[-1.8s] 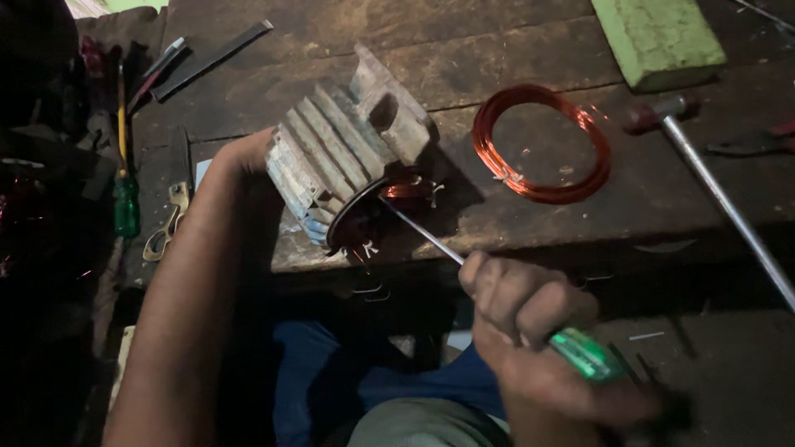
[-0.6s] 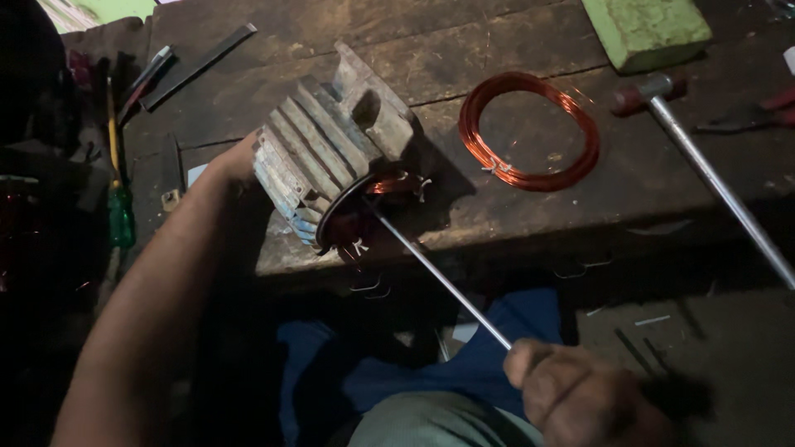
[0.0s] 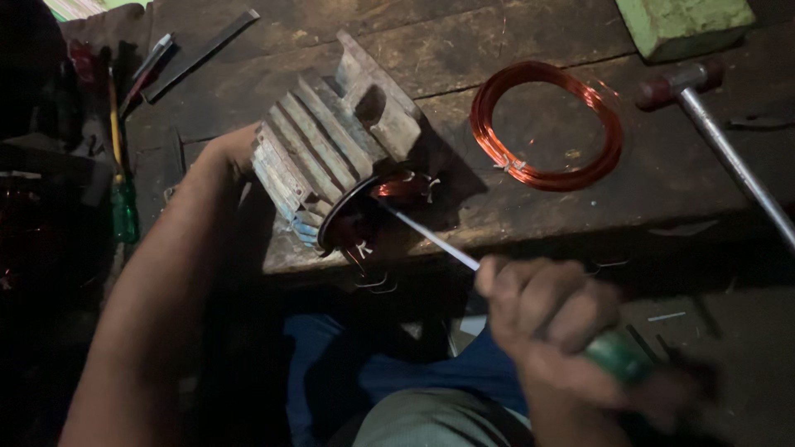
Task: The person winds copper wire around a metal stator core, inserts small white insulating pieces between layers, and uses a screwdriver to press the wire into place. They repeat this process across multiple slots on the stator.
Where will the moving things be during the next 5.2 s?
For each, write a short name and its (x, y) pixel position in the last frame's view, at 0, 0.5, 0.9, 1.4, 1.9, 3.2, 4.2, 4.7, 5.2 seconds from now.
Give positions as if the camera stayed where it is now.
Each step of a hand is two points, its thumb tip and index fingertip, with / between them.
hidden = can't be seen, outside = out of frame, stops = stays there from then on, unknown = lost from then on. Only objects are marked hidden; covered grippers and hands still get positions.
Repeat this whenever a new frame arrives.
long green-handled screwdriver: (503, 286) (502, 350) (467, 286) (513, 340) (525, 360) (513, 330) (500, 343) (496, 291) (490, 356)
left hand: (308, 151)/(321, 141) (296, 159)/(311, 143) (304, 149)/(317, 130) (310, 157)/(322, 131) (314, 153)/(324, 117) (292, 159)/(307, 146) (295, 158)/(307, 141) (306, 157)/(318, 132) (305, 159)/(319, 129)
right hand: (678, 384)/(559, 361) (593, 418)/(574, 446) (564, 387)/(513, 373) outside/(594, 446) (579, 365)/(641, 382) (559, 414)/(563, 405) outside (670, 409)/(564, 375) outside/(597, 439)

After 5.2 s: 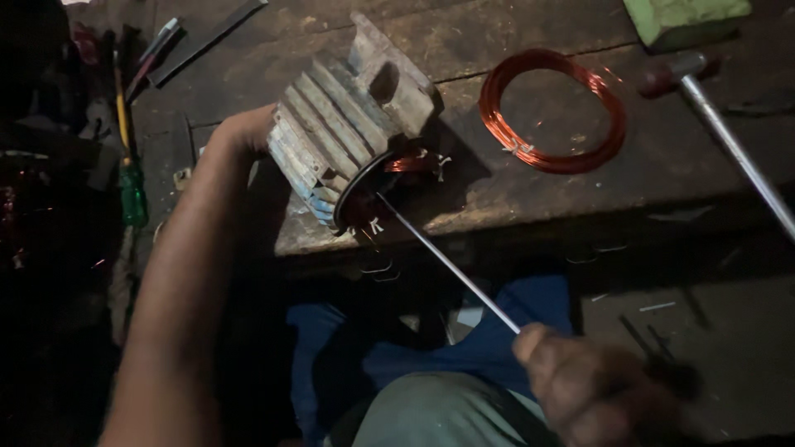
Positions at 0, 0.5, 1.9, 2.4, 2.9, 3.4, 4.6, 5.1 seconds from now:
long green-handled screwdriver: (507, 322) (542, 156) (448, 51) stops
brass-handled scissors: (184, 174) hidden (206, 234) (326, 334) (319, 314) (321, 302) (191, 164) (191, 164)
white insulating paper sheet: hidden (218, 168) (194, 265) (214, 229) (252, 240) (281, 259) (193, 185) (193, 185)
small white insulating strip: hidden hidden hidden hidden hidden hidden (419, 325) (417, 307)
left hand: (310, 147)/(323, 118) (199, 166)/(189, 148) (184, 289)/(184, 275) (192, 261)/(197, 251) (234, 265)/(238, 255) (243, 256)/(263, 245) (388, 326)/(384, 305) (382, 317)/(390, 291)
right hand: (618, 414)/(604, 403) (563, 218)/(566, 221) (280, 281)/(254, 258) (366, 370)/(363, 365) (335, 362)/(347, 356) (333, 352)/(344, 354) (416, 329)/(417, 312) (436, 317)/(431, 303)

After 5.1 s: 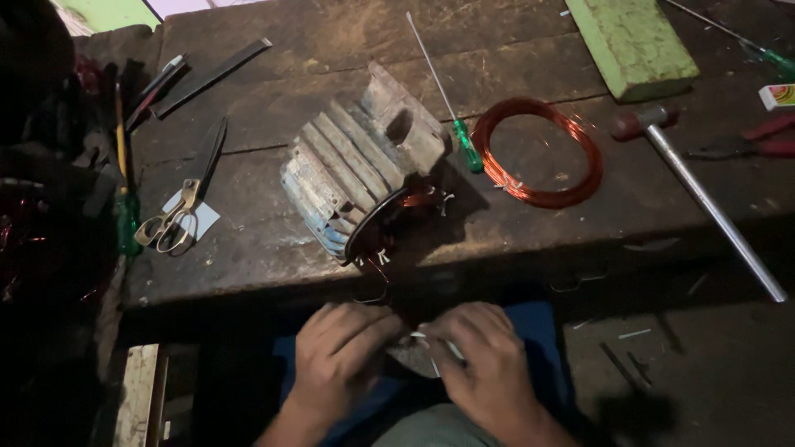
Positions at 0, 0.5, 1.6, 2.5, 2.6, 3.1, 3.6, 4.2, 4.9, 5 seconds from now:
small white insulating strip: (420, 335) (396, 261) (409, 244) (399, 246) (391, 241) (392, 241) (392, 242) hidden hidden hidden
left hand: (386, 345)/(395, 319) (263, 94)/(313, 110) (297, 110)/(346, 128) (301, 113)/(347, 133) (304, 107)/(351, 129) (312, 105)/(355, 126) (313, 96)/(359, 129) (298, 101)/(354, 128) stops
right hand: (437, 345)/(432, 330) (384, 276)/(406, 242) (418, 254)/(420, 233) (398, 251)/(419, 242) (401, 253)/(422, 245) (403, 255)/(425, 256) (403, 253)/(422, 259) (402, 251)/(424, 251) (410, 251)/(429, 244) (410, 253)/(429, 245)

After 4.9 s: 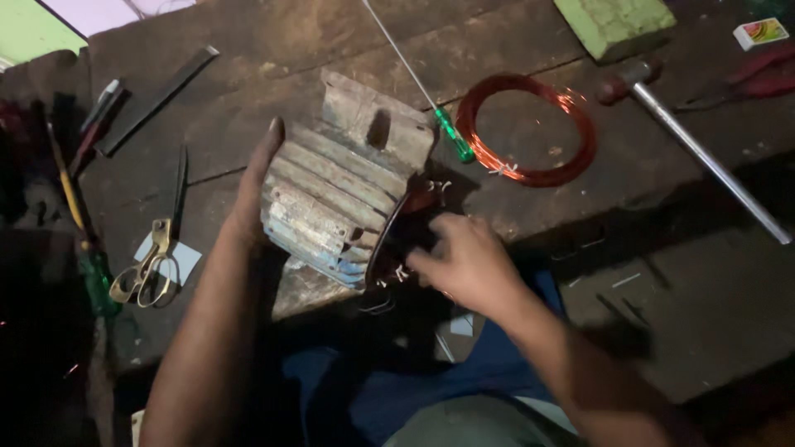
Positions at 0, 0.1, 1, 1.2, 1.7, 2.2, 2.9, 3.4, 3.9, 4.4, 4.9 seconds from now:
finned metal motor stator: (348, 186) (346, 187) (348, 186) (374, 199) (345, 190) (349, 182) (367, 175) (358, 186) (361, 177) (343, 187) (343, 187)
red-headed mallet with steel handle: (704, 155) (704, 155) (704, 155) (704, 155) (704, 155) (704, 155) (704, 155) (704, 155) (704, 155) (694, 146) (614, 262)
left hand: (271, 121)/(330, 133) (268, 121)/(329, 133) (255, 77)/(262, 84) (403, 68)/(366, 52) (267, 163)/(307, 149) (277, 231)/(274, 177) (352, 284)/(367, 265) (395, 294)/(371, 255) (404, 281)/(369, 242) (292, 230)/(271, 171) (158, 93)/(178, 78)
right hand: (414, 255)/(431, 243) (414, 258)/(431, 244) (421, 230)/(434, 223) (449, 212)/(456, 199) (455, 217)/(461, 162) (502, 185)/(506, 174) (415, 269)/(399, 230) (410, 276)/(397, 233) (401, 265)/(395, 224) (666, 155)/(698, 130) (595, 284)/(597, 252)

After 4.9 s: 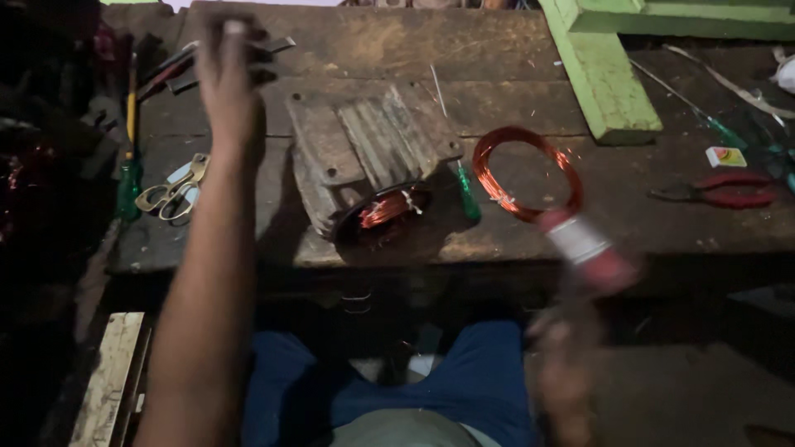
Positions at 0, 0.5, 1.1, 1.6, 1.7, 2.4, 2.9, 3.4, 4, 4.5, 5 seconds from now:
finned metal motor stator: (370, 155) (385, 158) (367, 165) (363, 165) (361, 165) (353, 169) (342, 160) (349, 159) (363, 155) (359, 159) (356, 162)
red-headed mallet with steel handle: (575, 304) (468, 308) (461, 285) (465, 286) (439, 284) (536, 269) (643, 227) (621, 238) (621, 238) (621, 238) (636, 230)
left hand: (252, 49)/(268, 45) (348, 152)/(358, 142) (329, 166)/(343, 140) (326, 167)/(342, 139) (327, 163)/(343, 134) (308, 167)/(305, 127) (364, 209)/(309, 196) (337, 267)/(342, 236) (380, 261)/(377, 241) (387, 274)/(383, 239) (300, 240)/(264, 207)
right hand: (555, 323)/(563, 297) (473, 336)/(476, 309) (480, 312)/(475, 291) (466, 310)/(466, 276) (453, 314)/(450, 282) (531, 297)/(542, 268) (637, 228)/(649, 219) (364, 256)/(366, 227) (400, 244)/(396, 218) (446, 251)/(444, 228) (631, 290)/(654, 271)

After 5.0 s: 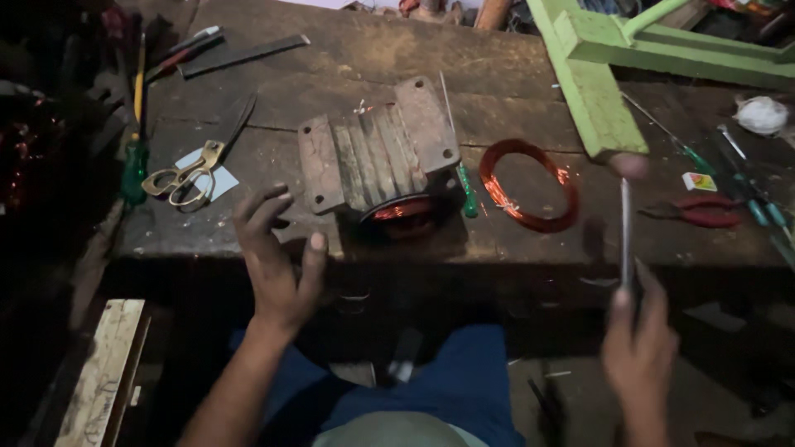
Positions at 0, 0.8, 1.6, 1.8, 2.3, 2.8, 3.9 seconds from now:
finned metal motor stator: (381, 159) (381, 153) (355, 158) (373, 159) (362, 161) (345, 167) (351, 166)
red-headed mallet with steel handle: (627, 242) (462, 322) (606, 347) (619, 331) (646, 243) stops
left hand: (320, 231)/(288, 196) (346, 222)/(337, 182) (366, 53)/(360, 55) (424, 85)/(394, 76) (338, 84)/(340, 85) (252, 135)/(281, 128) (519, 205)/(531, 188)
right hand: (619, 298)/(639, 282) (464, 347)/(459, 325) (567, 370)/(590, 366) (597, 366)/(610, 353) (658, 290)/(666, 272) (603, 234)/(610, 221) (564, 240)/(538, 233)

